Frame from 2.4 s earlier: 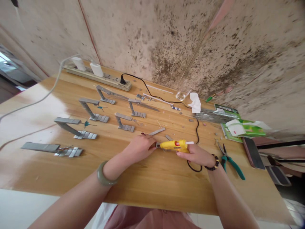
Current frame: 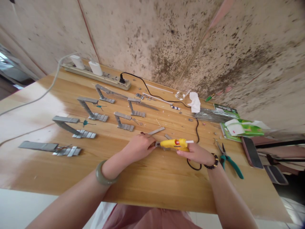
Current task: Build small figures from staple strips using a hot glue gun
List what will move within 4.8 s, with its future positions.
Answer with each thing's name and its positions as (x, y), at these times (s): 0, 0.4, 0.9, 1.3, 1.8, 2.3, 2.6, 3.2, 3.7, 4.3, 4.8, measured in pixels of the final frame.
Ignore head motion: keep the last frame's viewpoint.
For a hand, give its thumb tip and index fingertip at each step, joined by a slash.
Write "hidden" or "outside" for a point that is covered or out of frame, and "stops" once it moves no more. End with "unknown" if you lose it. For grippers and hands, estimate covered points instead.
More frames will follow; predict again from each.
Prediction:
yellow hot glue gun: (175, 144) (176, 143) (176, 142) (182, 133) (189, 143) (192, 148) stops
long staple strip: (156, 131) (156, 131) (156, 131) (156, 131) (156, 132) (169, 134) (171, 135) (162, 141) (159, 142) stops
left hand: (154, 146)/(154, 145) (154, 145)/(154, 145) (154, 146)/(155, 144) (151, 140)/(154, 139) (148, 135)/(147, 136) (158, 138)/(158, 137) (160, 140)/(160, 139) (153, 146)/(156, 140) stops
right hand: (177, 152)/(176, 153) (177, 151)/(176, 152) (178, 149)/(177, 152) (182, 140)/(179, 142) (194, 150)/(191, 140) (177, 154)/(174, 143) (164, 138)/(162, 135) (161, 143)/(159, 140) (160, 145)/(158, 142) stops

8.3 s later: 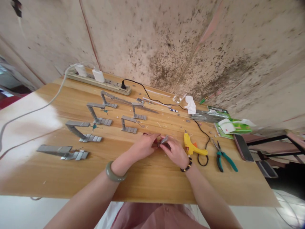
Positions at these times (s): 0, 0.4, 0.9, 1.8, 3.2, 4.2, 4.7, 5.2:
long staple strip: (163, 141) (161, 141) (159, 139) (154, 134) (160, 132) stops
short staple strip: hidden hidden hidden (171, 137) (171, 135) (168, 144) (166, 146) (168, 147)
left hand: (157, 146)/(163, 138) (155, 146)/(160, 134) (155, 145)/(160, 133) (152, 139)/(156, 128) (159, 138)/(157, 120) (163, 147)/(168, 145) (164, 148)/(168, 145) (165, 149)/(169, 147)
right hand: (161, 145)/(159, 140) (162, 150)/(164, 131) (167, 149)/(166, 133) (174, 138)/(171, 129) (173, 137)/(169, 133) (171, 145)/(166, 144) (170, 145)/(169, 142) (172, 148)/(171, 144)

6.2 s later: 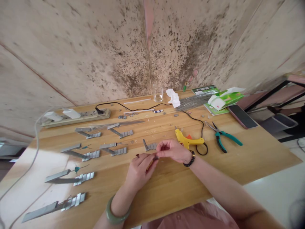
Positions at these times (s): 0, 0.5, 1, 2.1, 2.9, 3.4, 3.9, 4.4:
short staple strip: (155, 158) (155, 158) (155, 157) (151, 153) stops
left hand: (155, 160)/(157, 157) (155, 160)/(157, 157) (154, 160)/(156, 157) (150, 157)/(152, 152) stops
right hand: (157, 156)/(158, 152) (157, 156)/(158, 152) (156, 156)/(158, 151) (155, 154)/(155, 151) (154, 153)/(152, 152) stops

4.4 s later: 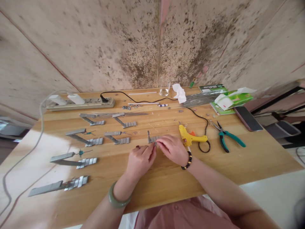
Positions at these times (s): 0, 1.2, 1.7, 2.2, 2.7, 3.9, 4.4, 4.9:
left hand: (154, 148)/(155, 145) (153, 146)/(154, 155) (154, 145)/(154, 155) (153, 146)/(154, 154) (158, 149)/(159, 151) (156, 148)/(159, 146) (154, 147)/(154, 142) (155, 147)/(155, 143)
right hand: (159, 144)/(155, 143) (159, 143)/(155, 144) (158, 143)/(155, 145) (158, 143)/(156, 144) (160, 143)/(158, 145) (161, 137)/(161, 142) (160, 141)/(158, 141) (161, 141)/(156, 142)

